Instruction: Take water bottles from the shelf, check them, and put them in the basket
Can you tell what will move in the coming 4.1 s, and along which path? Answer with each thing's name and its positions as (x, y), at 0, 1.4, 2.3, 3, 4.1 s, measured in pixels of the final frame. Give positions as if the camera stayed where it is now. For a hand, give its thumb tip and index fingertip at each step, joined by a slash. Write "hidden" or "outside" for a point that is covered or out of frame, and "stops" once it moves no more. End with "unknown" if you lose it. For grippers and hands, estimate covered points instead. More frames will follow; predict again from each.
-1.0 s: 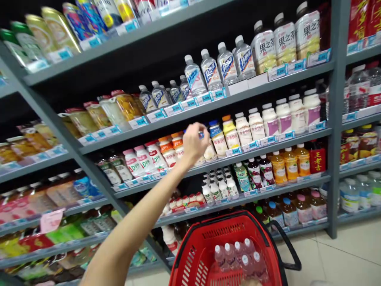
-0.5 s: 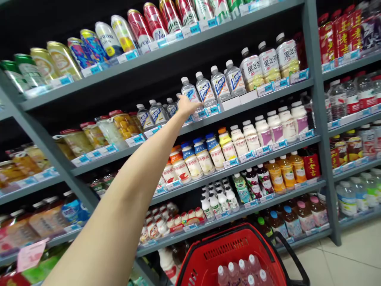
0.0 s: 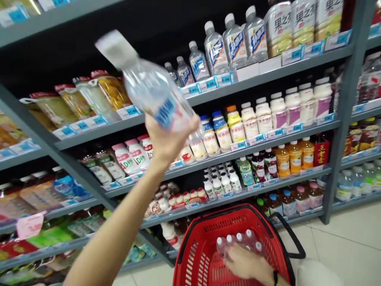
clear water bottle with light blue and pink label: (152, 89) (200, 236) (204, 228) (202, 230) (202, 231)
left hand: (197, 116)/(173, 107) (205, 226)/(201, 212) (201, 223)/(201, 210) (197, 219)/(201, 209) (193, 217)/(201, 208)
right hand: (221, 260)/(225, 262) (213, 243)/(212, 253) (216, 247)/(224, 228) (222, 232)/(214, 258) (215, 245)/(217, 242)

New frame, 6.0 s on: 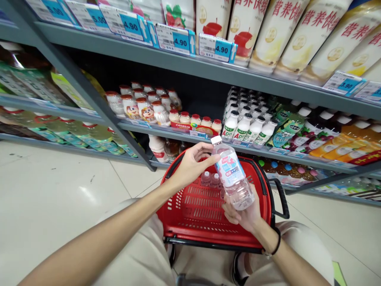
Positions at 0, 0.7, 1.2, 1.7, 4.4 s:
clear water bottle with light blue and pink label: (232, 174) (223, 167) (222, 168) (221, 167) hidden
left hand: (221, 157)/(216, 151) (210, 141)/(215, 144) (209, 141)/(214, 143) (215, 149)/(215, 141) (207, 183)/(208, 184)
right hand: (248, 178)/(228, 202) (230, 192)/(236, 178) (231, 190)/(243, 174) (232, 190)/(231, 181) (255, 126)/(251, 135)

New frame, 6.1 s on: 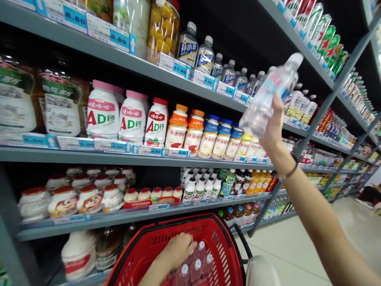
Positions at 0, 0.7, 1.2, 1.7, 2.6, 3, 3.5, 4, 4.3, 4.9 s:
clear water bottle with light blue and pink label: (271, 95) (194, 229) (194, 230) (194, 234) (191, 246) (192, 249) stops
left hand: (194, 242)/(193, 248) (196, 213)/(193, 217) (202, 222)/(193, 219) (198, 220)/(195, 212) (192, 224)/(196, 218) (191, 225)/(196, 220) (192, 227)/(198, 220) stops
right hand: (271, 100)/(258, 95) (207, 223)/(193, 228) (202, 233)/(193, 240) unknown

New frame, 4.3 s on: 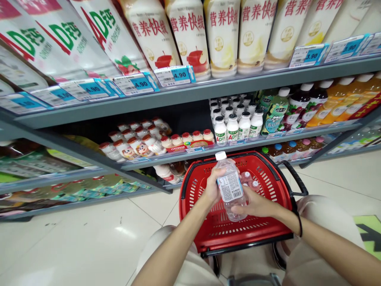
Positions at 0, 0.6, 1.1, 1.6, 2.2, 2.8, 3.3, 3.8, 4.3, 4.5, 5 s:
clear water bottle with light blue and pink label: (230, 187) (231, 187) (231, 187) (231, 187) (231, 187) (229, 181) (228, 177) (231, 174) (234, 170) (233, 172) (228, 171)
left hand: (225, 170)/(234, 163) (225, 170)/(234, 164) (227, 171)/(235, 164) (227, 171)/(235, 164) (228, 171)/(235, 165) (224, 168)/(230, 160) (223, 163)/(226, 156) (219, 154)/(225, 151) (221, 155)/(224, 150) (219, 155)/(224, 151) (216, 153)/(219, 154)
right hand: (231, 212)/(223, 193) (231, 212)/(223, 192) (231, 214)/(224, 191) (231, 214)/(224, 192) (232, 214)/(223, 192) (228, 208)/(224, 185) (227, 203)/(229, 179) (239, 186)/(233, 182) (246, 176)/(231, 182) (242, 182)/(233, 182) (236, 186)/(236, 176)

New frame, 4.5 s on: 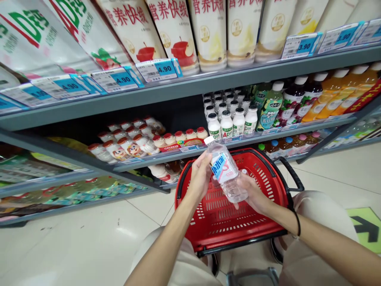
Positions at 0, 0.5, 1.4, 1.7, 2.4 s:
left hand: (212, 153)/(217, 149) (208, 151)/(212, 152) (213, 157)/(217, 151) (211, 155)/(217, 151) (202, 152)/(212, 149)
right hand: (236, 181)/(228, 180) (229, 184)/(230, 174) (242, 173)/(227, 194) (242, 173)/(225, 197) (233, 190)/(237, 166)

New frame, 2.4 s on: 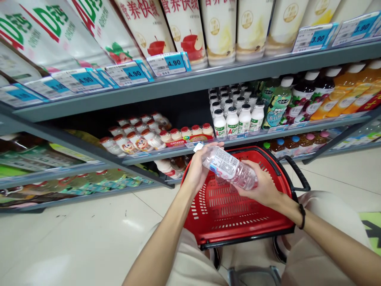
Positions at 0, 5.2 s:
left hand: (208, 147)/(218, 144) (204, 159)/(197, 164)
right hand: (237, 186)/(242, 162) (330, 242)/(313, 183)

